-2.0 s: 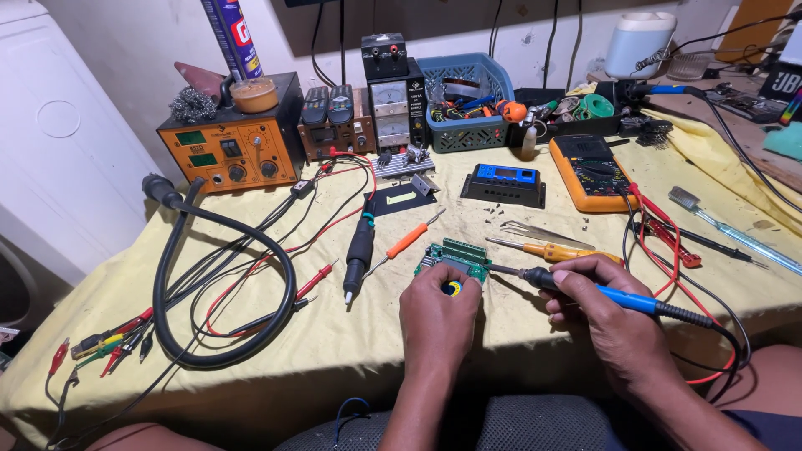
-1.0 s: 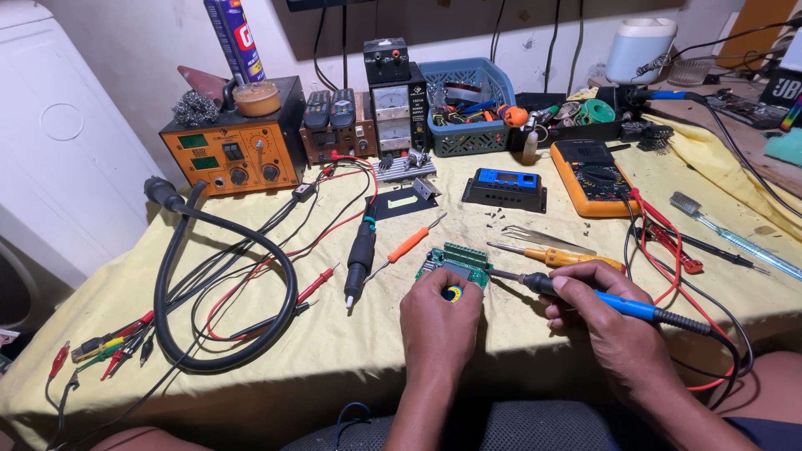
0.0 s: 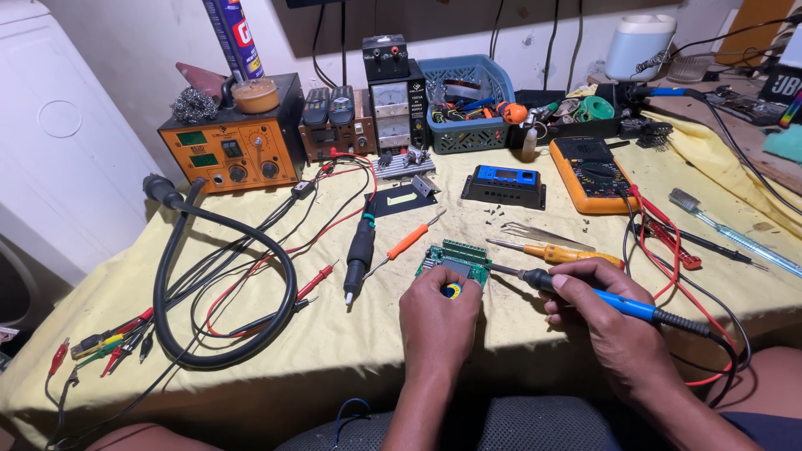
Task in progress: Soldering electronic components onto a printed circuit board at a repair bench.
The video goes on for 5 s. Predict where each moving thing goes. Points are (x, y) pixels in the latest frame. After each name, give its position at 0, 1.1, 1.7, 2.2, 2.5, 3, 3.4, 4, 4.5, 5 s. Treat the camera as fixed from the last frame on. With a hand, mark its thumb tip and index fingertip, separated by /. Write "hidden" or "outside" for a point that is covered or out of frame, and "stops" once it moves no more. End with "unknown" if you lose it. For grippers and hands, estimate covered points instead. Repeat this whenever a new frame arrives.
blue-handled soldering iron: (604, 297) (609, 298) (604, 297) (603, 298) (604, 297) (605, 297) (602, 298) (600, 298) (607, 289) (576, 264)
left hand: (465, 286)/(470, 298) (467, 282)/(474, 288) (468, 282)/(473, 285) (465, 282)/(474, 285) (466, 284)/(474, 290) (465, 285)/(471, 292) (466, 284)/(473, 293) (466, 284)/(473, 293) (470, 288)/(479, 291) (498, 299)/(503, 298)
right hand: (558, 277)/(552, 275) (565, 277)/(557, 278) (562, 278)/(553, 278) (560, 278)/(552, 278) (559, 280)/(553, 278) (561, 279)/(554, 277) (557, 280)/(551, 278) (558, 279)/(551, 277) (580, 254)/(558, 249) (519, 267)/(535, 228)

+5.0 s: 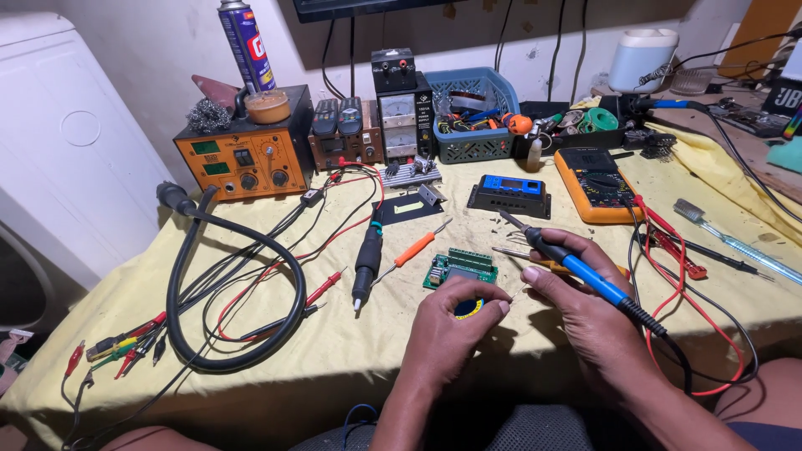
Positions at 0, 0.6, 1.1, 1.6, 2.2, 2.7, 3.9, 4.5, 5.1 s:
blue-handled soldering iron: (581, 271) (611, 273) (611, 294) (593, 297) (587, 297) stops
small blue and yellow solder spool: (467, 308) (438, 291) hidden hidden hidden hidden hidden (426, 272) (430, 274)
left hand: (505, 304)/(509, 303) (470, 273)/(465, 286) (459, 279)/(449, 290) (458, 276)/(447, 284) (461, 273)/(439, 255) (465, 271)/(448, 277) (461, 269)/(439, 263) (447, 265)/(435, 262) (442, 273)/(434, 265)
right hand: (525, 273)/(541, 235) (580, 253)/(574, 246) (569, 274)/(565, 273) (549, 277)/(543, 278) (545, 279)/(541, 280) (542, 279)/(537, 279) (538, 282)/(534, 279) stops

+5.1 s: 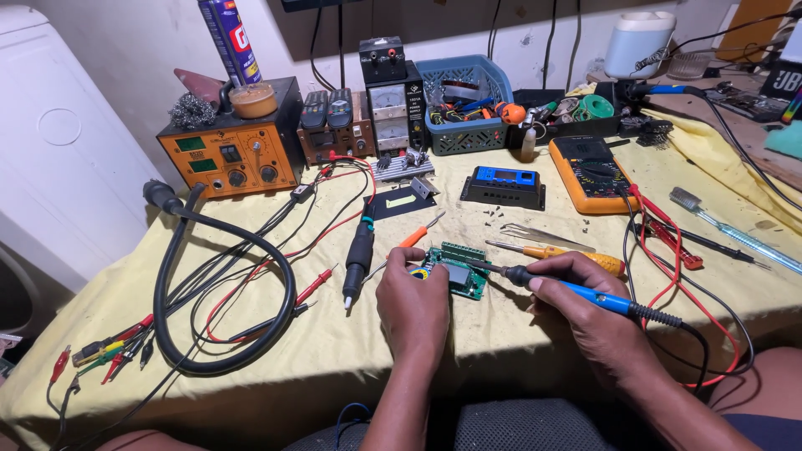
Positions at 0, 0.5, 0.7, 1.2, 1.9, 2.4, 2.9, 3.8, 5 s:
left hand: (434, 270)/(425, 261) (434, 269)/(427, 263) (434, 270)/(431, 267) (434, 269)/(433, 268) (438, 271)/(435, 284) (441, 272)/(428, 283) (443, 267)/(431, 280) (445, 267)/(432, 280) (440, 274)/(441, 269)

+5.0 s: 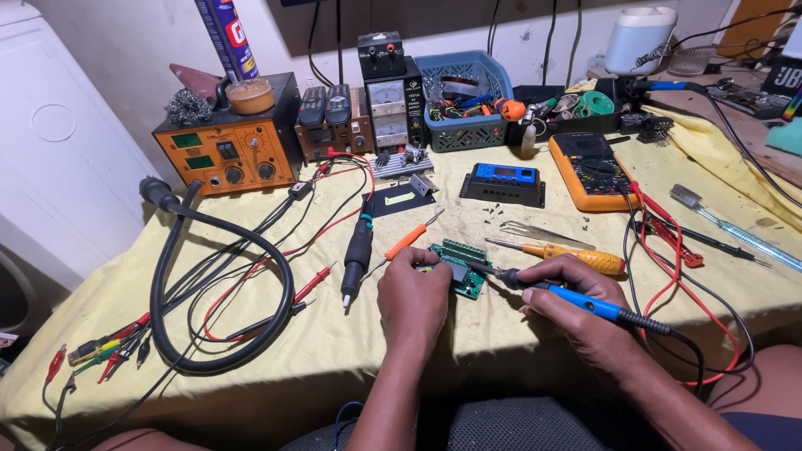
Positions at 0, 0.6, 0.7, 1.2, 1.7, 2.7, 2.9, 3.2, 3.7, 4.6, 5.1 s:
left hand: (438, 271)/(439, 266) (439, 271)/(440, 266) (438, 271)/(439, 266) (437, 271)/(438, 266) (438, 271)/(439, 266) (436, 259)/(418, 272) (437, 260)/(421, 273) (439, 265)/(422, 274) (438, 265)/(423, 276) (440, 265)/(429, 277) (436, 268)/(439, 280)

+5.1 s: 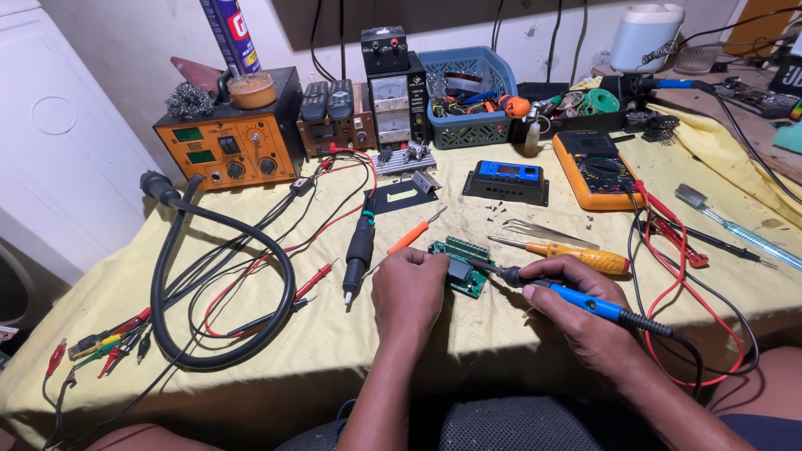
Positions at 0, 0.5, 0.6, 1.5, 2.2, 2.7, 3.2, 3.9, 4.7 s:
blue-handled soldering iron: (566, 294) (567, 294) (567, 294) (590, 281) (593, 271) (574, 254) (588, 214) (571, 239) (561, 241)
small blue and yellow solder spool: hidden hidden hidden hidden hidden (451, 292) (405, 269) hidden hidden
left hand: (437, 265)/(440, 277) (437, 265)/(439, 277) (437, 265)/(440, 277) (423, 265)/(418, 283) (415, 224)/(413, 246) (499, 281)/(495, 291) (436, 250)/(432, 274) (432, 271)/(429, 277) (433, 268)/(428, 276)
right hand: (526, 288)/(521, 275) (526, 287)/(521, 276) (526, 287)/(520, 275) (552, 267)/(544, 256) (565, 259)/(554, 239) (515, 264)/(531, 221) (566, 191)/(537, 184) (538, 223)/(521, 230) (531, 228)/(517, 234)

